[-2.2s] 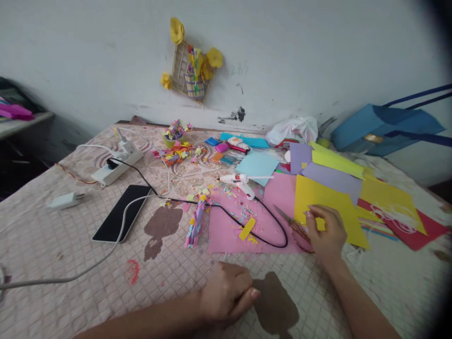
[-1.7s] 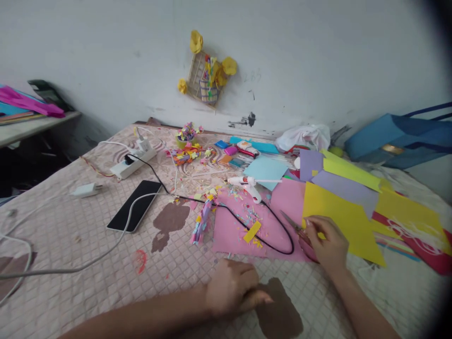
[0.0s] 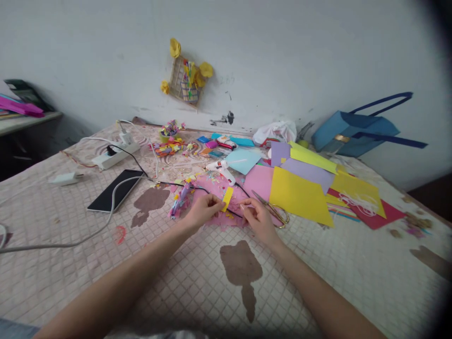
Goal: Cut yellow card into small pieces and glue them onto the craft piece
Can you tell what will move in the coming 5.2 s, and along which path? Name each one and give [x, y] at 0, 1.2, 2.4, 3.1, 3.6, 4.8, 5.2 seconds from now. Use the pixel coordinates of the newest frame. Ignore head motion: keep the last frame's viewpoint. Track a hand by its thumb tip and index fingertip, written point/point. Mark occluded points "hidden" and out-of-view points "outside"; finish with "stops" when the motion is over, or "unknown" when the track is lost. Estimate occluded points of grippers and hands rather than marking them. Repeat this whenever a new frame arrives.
small yellow card strip: [227, 198] [236, 210] [229, 210] [224, 207] [226, 205] [234, 203] [225, 191]
gold-handled scissors: [272, 209] [272, 209] [272, 209] [266, 205] [271, 202] [248, 207] [243, 217]
left hand: [227, 203]/[222, 209] [234, 215]/[232, 217] [231, 209]/[225, 213] [229, 208]/[224, 211] [229, 206]/[226, 209] [236, 206]/[232, 210] [226, 193]/[224, 198]
right hand: [242, 207]/[240, 207] [240, 207]/[243, 214] [237, 210]/[236, 217] [262, 206]/[267, 208] [273, 206]/[280, 210] [237, 213]/[243, 220] [243, 215]/[236, 227]

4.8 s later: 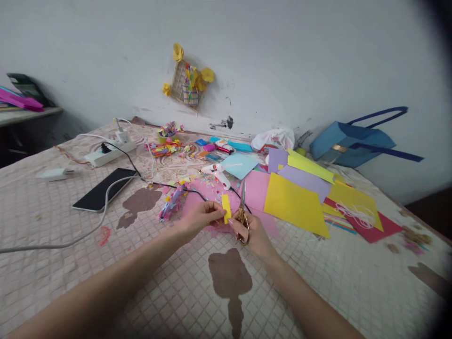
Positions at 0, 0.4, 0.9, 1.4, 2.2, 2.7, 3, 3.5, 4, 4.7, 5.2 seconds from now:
small yellow card strip: [226, 208] [218, 195] [214, 191] [215, 192] [214, 192] [214, 192] [214, 191] [214, 191] [214, 192] [216, 195] [218, 198]
gold-handled scissors: [242, 213] [234, 223] [229, 230] stops
left hand: [228, 211]/[224, 216] [218, 198]/[216, 203] [215, 195]/[212, 198] [215, 195]/[213, 198] [215, 195]/[212, 198] [215, 195]/[211, 198] [215, 194]/[212, 198] [215, 194]/[211, 198] [215, 195]/[212, 198] [217, 197]/[213, 201] [219, 200]/[216, 204]
right hand: [229, 219]/[234, 226] [234, 221]/[226, 233] [228, 229]/[226, 244] [227, 229]/[226, 243] [226, 229]/[226, 242] [225, 230]/[226, 242] [226, 229]/[226, 242] stops

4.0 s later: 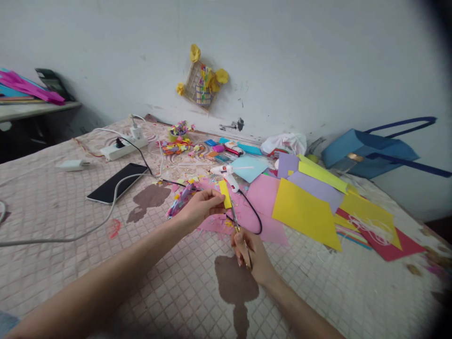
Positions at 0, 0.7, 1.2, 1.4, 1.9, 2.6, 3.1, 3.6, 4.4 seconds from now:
small yellow card strip: [225, 194] [227, 197] [229, 200] [230, 201] [230, 201] [230, 203] [231, 204] [233, 209] [247, 233]
gold-handled scissors: [238, 231] [239, 232] [239, 231] [239, 231] [240, 231] [239, 230] [240, 230] [256, 216] [275, 216]
left hand: [226, 197]/[222, 200] [228, 199]/[223, 202] [230, 202]/[226, 206] [231, 203]/[227, 207] [230, 203]/[227, 207] [231, 205]/[227, 209] [232, 206]/[227, 210] [234, 211]/[228, 214] [240, 228]/[246, 233]
right hand: [235, 233]/[235, 247] [235, 231]/[235, 245] [236, 230]/[234, 245] [236, 230]/[234, 245] [235, 229]/[235, 244] [235, 229]/[236, 244] [236, 229]/[236, 244] [249, 220]/[253, 230] [247, 221]/[240, 232]

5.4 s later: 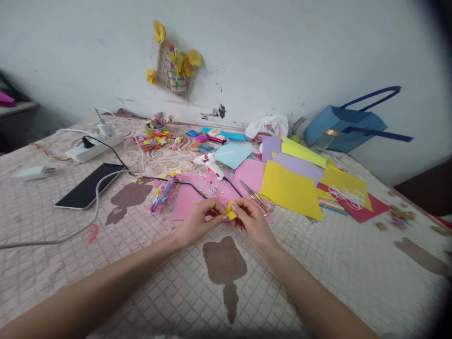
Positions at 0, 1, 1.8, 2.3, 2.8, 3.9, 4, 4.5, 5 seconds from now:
small yellow card strip: [231, 211] [225, 210] [225, 212] [224, 216] [221, 215] [217, 210] [217, 207] [210, 193] [205, 187]
gold-handled scissors: [257, 198] [257, 198] [257, 198] [257, 198] [257, 198] [254, 197] [255, 196] [249, 193] [223, 214]
left hand: [229, 217]/[228, 218] [228, 214]/[224, 220] [230, 217]/[227, 224] [230, 220]/[224, 226] [223, 206]/[219, 215] [222, 208]/[218, 213] [222, 207]/[217, 211] [212, 194]/[210, 200] [206, 188]/[205, 193]
right hand: [233, 205]/[233, 212] [230, 207]/[230, 216] [229, 208]/[230, 214] [228, 211]/[230, 217] [225, 217]/[229, 223] [254, 200]/[260, 201] [255, 200]/[262, 201] [248, 200]/[246, 199] [239, 212]/[222, 234]

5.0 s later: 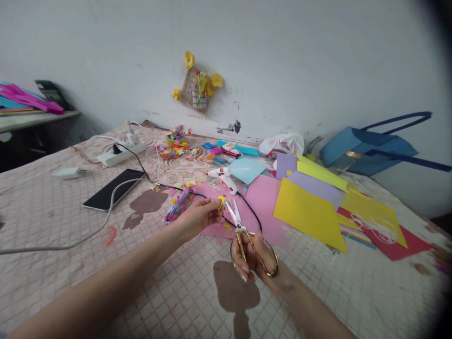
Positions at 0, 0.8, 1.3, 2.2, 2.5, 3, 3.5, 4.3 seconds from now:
small yellow card strip: [221, 202] [227, 208] [227, 210] [222, 208] [223, 207] [230, 221] [242, 232] [238, 224]
gold-handled scissors: [242, 233] [243, 230] [243, 231] [265, 210] [269, 209] stops
left hand: [222, 202]/[221, 207] [228, 210]/[224, 215] [228, 213]/[224, 218] [224, 209]/[219, 213] [224, 209]/[221, 212] [230, 218]/[224, 219] [237, 231]/[238, 232] [237, 227]/[236, 227]
right hand: [258, 233]/[238, 254] [260, 225]/[245, 253] [250, 229]/[246, 252] [263, 218]/[267, 221] [270, 213]/[271, 211] [238, 219]/[240, 227] [239, 224]/[234, 234] [242, 222]/[243, 229]

